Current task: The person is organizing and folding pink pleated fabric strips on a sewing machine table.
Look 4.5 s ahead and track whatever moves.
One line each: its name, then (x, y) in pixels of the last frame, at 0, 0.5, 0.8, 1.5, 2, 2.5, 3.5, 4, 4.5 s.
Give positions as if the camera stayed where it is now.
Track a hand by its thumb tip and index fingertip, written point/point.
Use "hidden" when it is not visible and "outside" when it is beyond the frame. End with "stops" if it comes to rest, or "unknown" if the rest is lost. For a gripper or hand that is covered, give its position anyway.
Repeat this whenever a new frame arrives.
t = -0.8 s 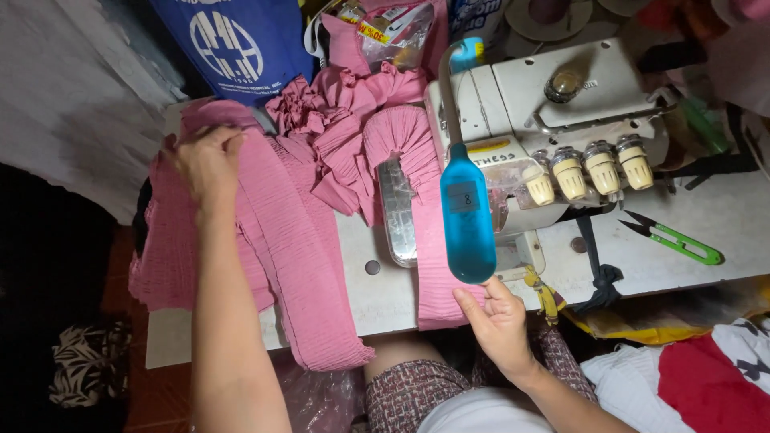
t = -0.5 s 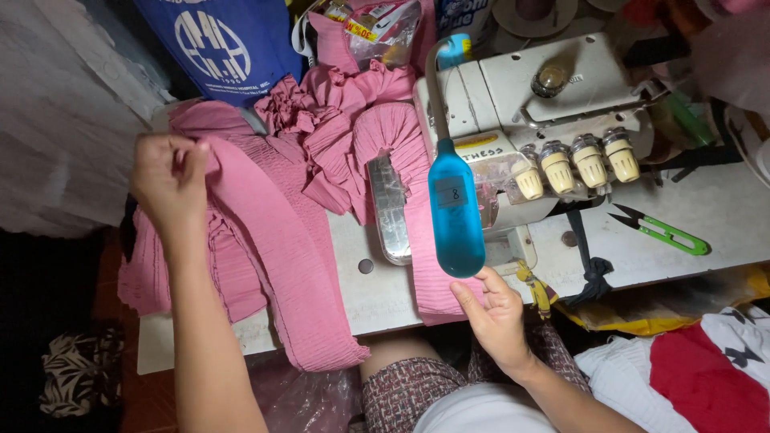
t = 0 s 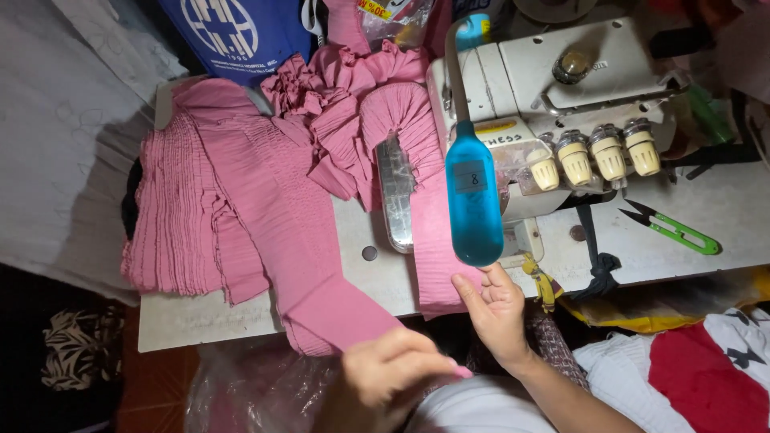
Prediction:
pink pleated fabric strip: (349, 315) (367, 352) (475, 296) (442, 295) (441, 258) (441, 225) (441, 204) stops
pink pleated fabric strip with gathered end: (427, 186) (425, 170) (422, 151) (413, 116) (395, 102) (357, 116) (340, 153) stops
left hand: (442, 386)/(465, 371) (481, 342)/(484, 336) (474, 295)/(460, 299) (459, 224)/(444, 231) (453, 194)/(437, 194) (425, 155)/(432, 128) (349, 169)/(341, 143) (224, 161)/(228, 147) (228, 137)/(210, 117)
right hand: (457, 279)/(461, 252) (465, 277)/(467, 253) (469, 270)/(477, 244) (477, 269)/(495, 233) (472, 263)/(472, 245) (461, 267)/(462, 248) (459, 270)/(463, 245) (456, 278)/(462, 249) (458, 278)/(465, 246)

